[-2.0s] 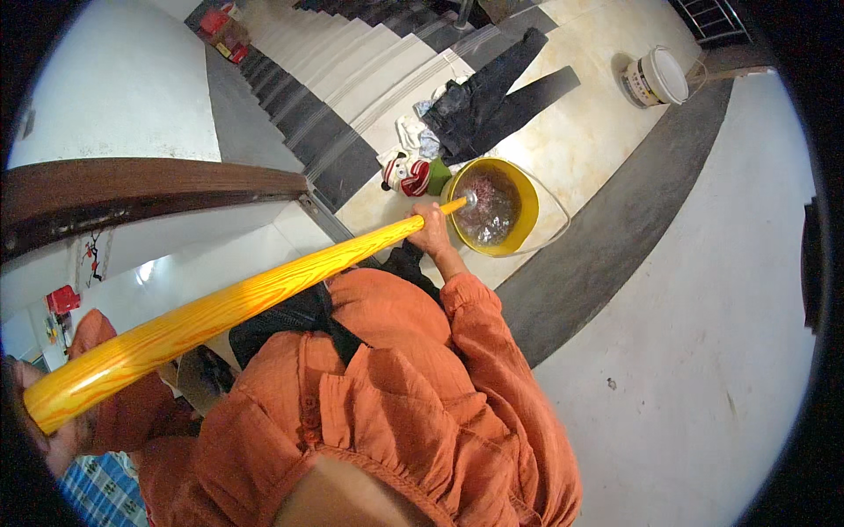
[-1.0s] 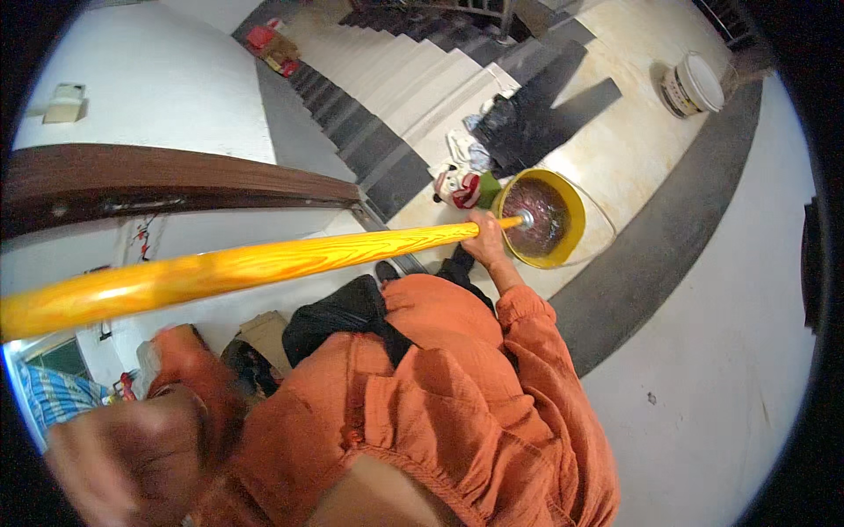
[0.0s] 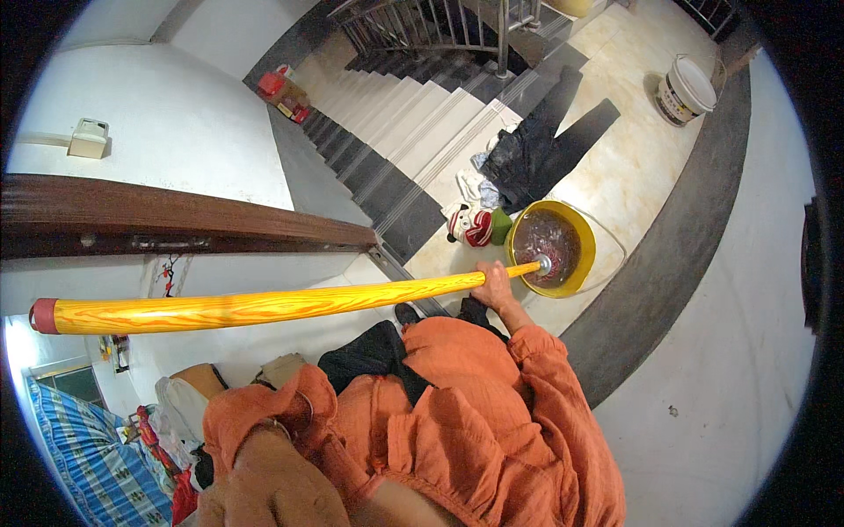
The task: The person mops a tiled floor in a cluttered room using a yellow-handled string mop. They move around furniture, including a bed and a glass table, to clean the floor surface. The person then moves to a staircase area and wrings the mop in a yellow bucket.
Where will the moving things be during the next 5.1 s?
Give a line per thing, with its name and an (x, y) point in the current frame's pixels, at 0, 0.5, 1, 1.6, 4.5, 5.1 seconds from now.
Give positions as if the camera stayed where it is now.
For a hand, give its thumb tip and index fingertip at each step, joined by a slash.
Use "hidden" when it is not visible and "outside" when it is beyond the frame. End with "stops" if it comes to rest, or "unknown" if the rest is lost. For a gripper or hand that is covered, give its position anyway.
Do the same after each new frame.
yellow-handled string mop: (350, 296) (362, 312) (362, 327) (354, 328) (419, 308) (396, 301)
left hand: outside (79, 321)/(65, 310) (107, 363)/(103, 355) (109, 368)/(106, 361) (221, 317)/(199, 321) (181, 335)/(160, 328)
right hand: (473, 281)/(475, 274) (464, 294)/(468, 289) (402, 318)/(407, 314) (420, 308)/(426, 303) (498, 270)/(495, 264) (491, 271)/(493, 265)

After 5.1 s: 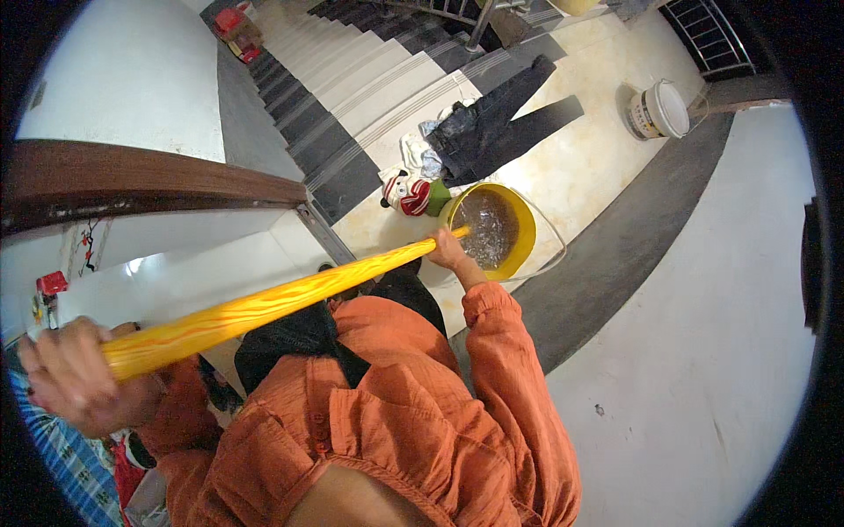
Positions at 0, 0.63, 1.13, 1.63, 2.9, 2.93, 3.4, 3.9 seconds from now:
yellow-handled string mop: (330, 282) (289, 324) (292, 326) (326, 291) (301, 304) (297, 308) (288, 334) (329, 308)
right hand: (426, 247)/(428, 241) (350, 313)/(354, 307) (368, 305)/(368, 299) (424, 255)/(424, 251) (376, 289)/(378, 285) (373, 293)/(375, 289) (358, 313)/(360, 310) (425, 264)/(425, 261)

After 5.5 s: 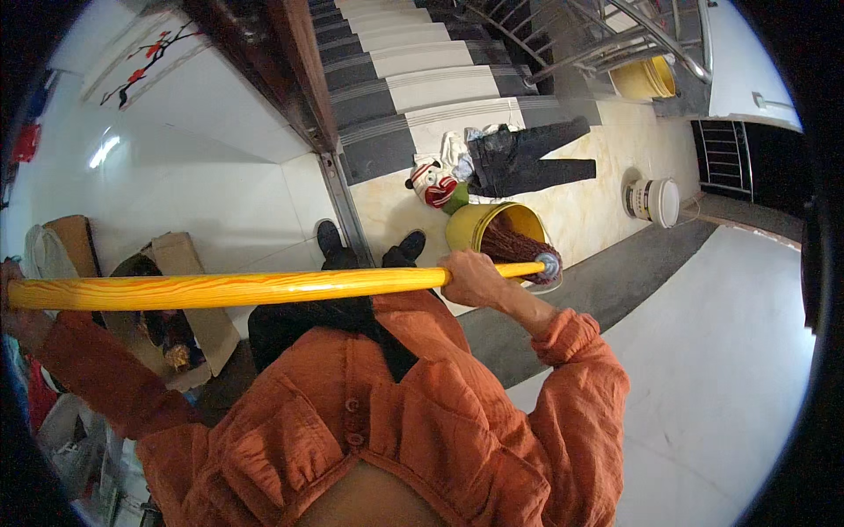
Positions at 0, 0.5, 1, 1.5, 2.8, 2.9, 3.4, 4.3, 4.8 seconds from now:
yellow-handled string mop: (336, 283) (356, 278) (442, 256) (455, 264) (356, 289) (359, 284) (453, 246) (465, 272) (358, 229)
right hand: (448, 282)/(448, 277) (459, 274)/(456, 271) (472, 249)/(471, 243) (466, 244)/(467, 239) (449, 287)/(450, 283) (449, 282)/(449, 277) (478, 248)/(478, 244) (489, 237)/(479, 232) (462, 225)/(462, 231)

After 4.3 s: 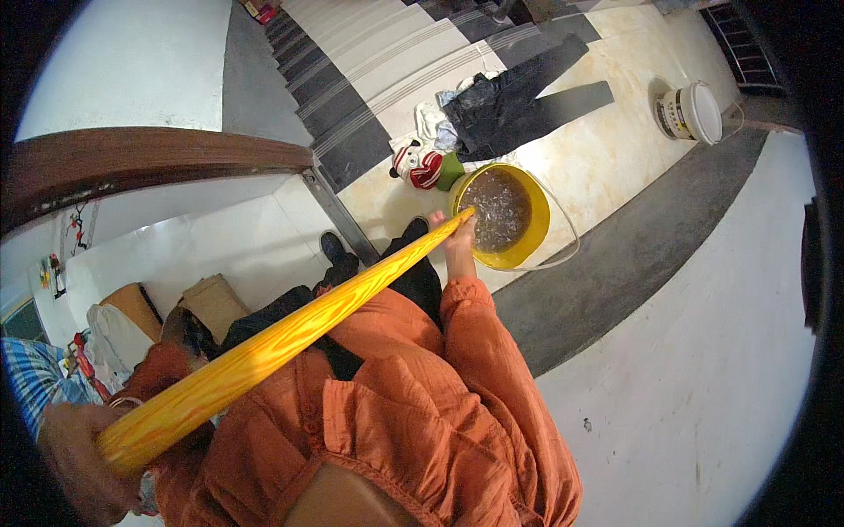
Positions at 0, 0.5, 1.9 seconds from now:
yellow-handled string mop: (346, 298) (300, 254) (276, 256)
right hand: (472, 215)/(462, 210) (408, 218)/(409, 225) (430, 213)/(429, 220)

